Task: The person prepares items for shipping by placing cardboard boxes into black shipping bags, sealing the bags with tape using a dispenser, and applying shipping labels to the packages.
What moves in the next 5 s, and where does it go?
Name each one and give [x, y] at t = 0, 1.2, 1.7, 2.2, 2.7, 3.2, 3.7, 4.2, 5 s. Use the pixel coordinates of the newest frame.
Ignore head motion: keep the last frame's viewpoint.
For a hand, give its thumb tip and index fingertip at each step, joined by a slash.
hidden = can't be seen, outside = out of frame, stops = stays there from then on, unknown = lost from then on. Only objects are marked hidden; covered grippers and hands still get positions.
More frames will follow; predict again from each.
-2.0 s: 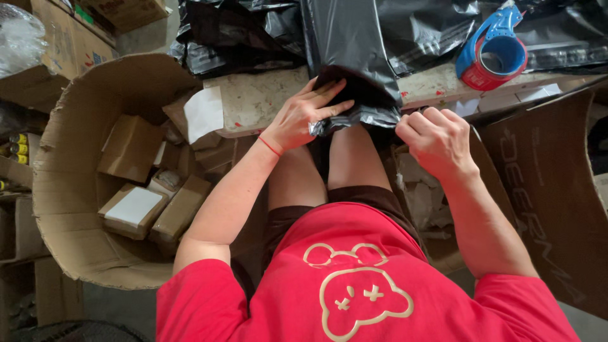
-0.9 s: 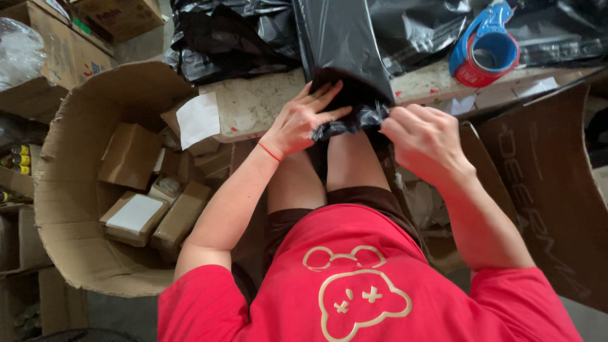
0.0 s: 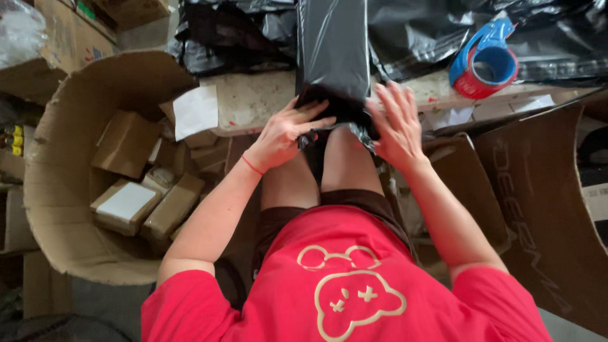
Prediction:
box wrapped in black shipping bag: [333, 55] [330, 41] [334, 40] [345, 37] [331, 40] [303, 61] [297, 86] [308, 57] [291, 41]
blue tape dispenser with red tape: [485, 62] [485, 62] [485, 62] [485, 62] [479, 47] [313, 30] [277, 66] [365, 107] [330, 102]
left hand: [316, 136]/[334, 118] [293, 51]/[304, 74] [296, 92]/[295, 75] [329, 85]/[330, 87] [333, 81]/[308, 81] [331, 101]/[312, 76] [326, 108]/[312, 90] [323, 111]/[287, 94] [232, 54]/[250, 56]
right hand: [362, 137]/[372, 104] [369, 59]/[359, 75] [379, 77]/[382, 77] [341, 119]/[346, 113] [449, 77]/[463, 54] [355, 5]/outside [301, 55]/[299, 25] [392, 109]/[390, 79] [353, 113]/[356, 87]

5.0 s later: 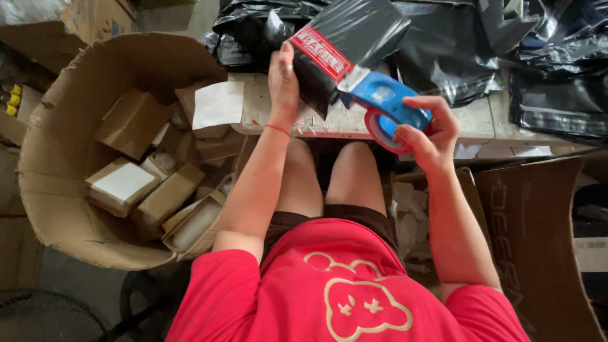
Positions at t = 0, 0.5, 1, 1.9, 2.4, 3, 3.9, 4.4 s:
box wrapped in black shipping bag: [347, 46] [357, 83] [363, 89] [407, 67] [387, 58] [383, 66] stops
blue tape dispenser with red tape: [388, 109] [379, 81] [385, 68] [377, 177] [497, 124] [503, 94] [518, 98] [518, 98]
white shipping label: [219, 104] [219, 104] [219, 104] [219, 104] [219, 104] [226, 95] [344, 108] [376, 143]
left hand: [287, 46]/[299, 52] [319, 93]/[299, 84] [340, 89]/[343, 54] [373, 78]/[367, 52] [344, 89]/[385, 56] [202, 104]/[224, 109] [326, 109]/[335, 92] [380, 152]/[381, 138]
right hand: [398, 125]/[406, 101] [382, 69]/[386, 47] [394, 50]/[395, 28] [369, 184]/[374, 165] [471, 140]/[497, 116] [454, 118]/[466, 104] [379, 144]/[387, 142] [386, 149]/[395, 144]

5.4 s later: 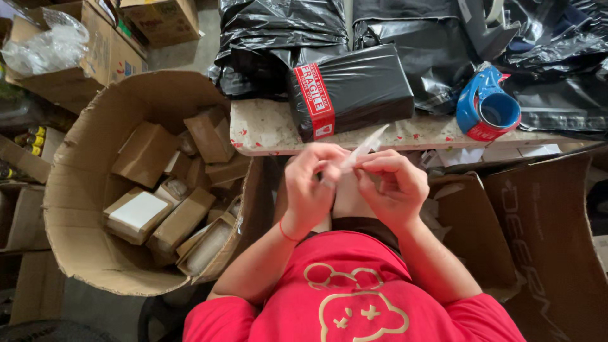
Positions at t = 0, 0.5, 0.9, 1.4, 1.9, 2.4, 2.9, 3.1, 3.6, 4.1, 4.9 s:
box wrapped in black shipping bag: [351, 91] [351, 91] [351, 91] [351, 91] [351, 91] [362, 86] [265, 131] [243, 208] hidden hidden hidden
white shipping label: [363, 149] [363, 137] [347, 79] [348, 78] [343, 77] [356, 81] hidden hidden hidden hidden hidden
white label backing paper: hidden hidden [363, 115] [376, 110] [486, 152] hidden hidden hidden hidden hidden hidden
taped brown cardboard box: [209, 137] [209, 137] [209, 137] [209, 137] [209, 137] [209, 137] [209, 137] [209, 137] [209, 137] [157, 117] [44, 148]
left hand: [338, 162]/[338, 156] [318, 133]/[320, 134] [308, 71]/[302, 59] [327, 89]/[319, 81] [411, 128]/[390, 60] [343, 70]/[321, 53] [249, 175]/[230, 155] [278, 204]/[267, 182] [227, 153]/[229, 150] [183, 107]/[177, 101] [57, 164]/[74, 180]
right hand: [362, 172]/[371, 164] [384, 152]/[392, 155] [389, 105]/[387, 104] [399, 96]/[397, 96] [488, 169]/[483, 168] [412, 214]/[410, 206] [298, 187]/[322, 135] [310, 229]/[302, 183] [309, 163]/[308, 137] [234, 148]/[230, 138] [237, 155]/[236, 140]

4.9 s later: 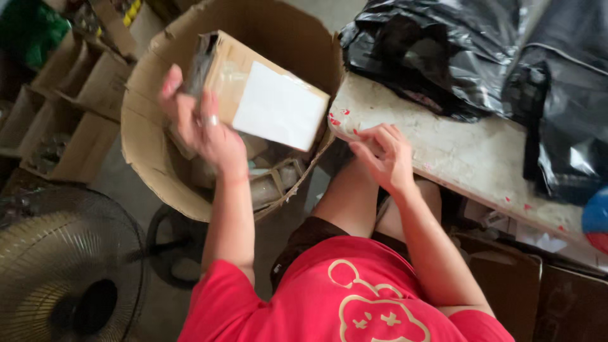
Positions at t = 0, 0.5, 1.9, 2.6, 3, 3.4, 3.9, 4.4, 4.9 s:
taped brown cardboard box: [261, 93] [457, 109] [409, 116] [412, 114] [410, 115] [409, 113] [413, 109] [419, 118] [419, 118]
white shipping label: [278, 106] [483, 161] [448, 170] [449, 175] [448, 179] [450, 180] [482, 259] [347, 158] [343, 164]
left hand: [219, 93]/[221, 112] [427, 152]/[406, 125] [429, 159]/[429, 146] [417, 162]/[433, 159] [421, 163]/[423, 163] [453, 199]/[438, 180] [486, 260]/[504, 245] [333, 136]/[338, 116] [333, 146]/[350, 124]
right hand: [358, 146]/[363, 131] [503, 182]/[558, 147] [524, 181]/[527, 142] [525, 191]/[530, 143] [511, 194]/[528, 144] [504, 191]/[525, 144] [526, 188]/[523, 143] [512, 183]/[515, 145] [459, 190]/[523, 144]

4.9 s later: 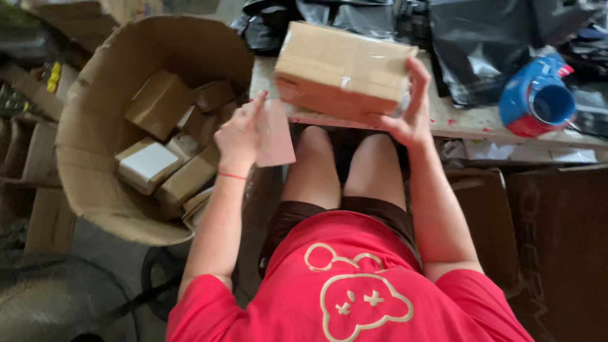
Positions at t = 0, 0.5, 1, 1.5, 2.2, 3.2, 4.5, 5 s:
taped brown cardboard box: [344, 73] [405, 118] [462, 128] [459, 125] [441, 64] [434, 65] [448, 62] [405, 103]
white shipping label: [272, 133] [270, 119] stops
black plastic shipping bag: hidden [318, 3] [318, 3] [318, 3] [318, 3] [318, 3] [317, 10] [312, 39]
left hand: [254, 118]/[261, 91] [330, 40]/[346, 24] [442, 11]/[434, 9] [434, 20]/outside [314, 42]/[320, 34] [315, 53]/[322, 30] [295, 28]/outside [313, 118]/[306, 84]
right hand: [370, 120]/[411, 59] [414, 165]/[483, 126] [476, 181]/[548, 141] [475, 179]/[544, 140] [424, 117]/[502, 90] [420, 120]/[493, 90] [469, 113]/[515, 85] [482, 115]/[449, 95]

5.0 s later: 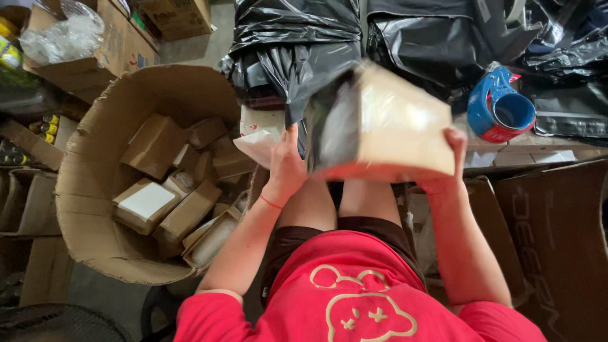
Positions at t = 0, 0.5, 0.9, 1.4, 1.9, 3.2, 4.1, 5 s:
taped brown cardboard box: [385, 125] [378, 109] [396, 119] [405, 142] [408, 133] [406, 147] [420, 145] hidden
black plastic shipping bag: [295, 76] [299, 90] [310, 75] [342, 94] [352, 96] [381, 96] [395, 104] [372, 117]
left hand: [302, 147]/[292, 117] [314, 159]/[293, 111] [348, 150]/[342, 109] [364, 175]/[379, 152] [361, 193]/[374, 171] [416, 181]/[409, 148] [391, 204]/[376, 209] [408, 231]/[400, 227]
right hand: [456, 131]/[424, 115] [426, 131]/[431, 109] [381, 161]/[439, 119] [412, 158]/[445, 134] [384, 169]/[448, 152] [391, 167]/[431, 136] [399, 154]/[452, 124] [410, 114]/[401, 104]

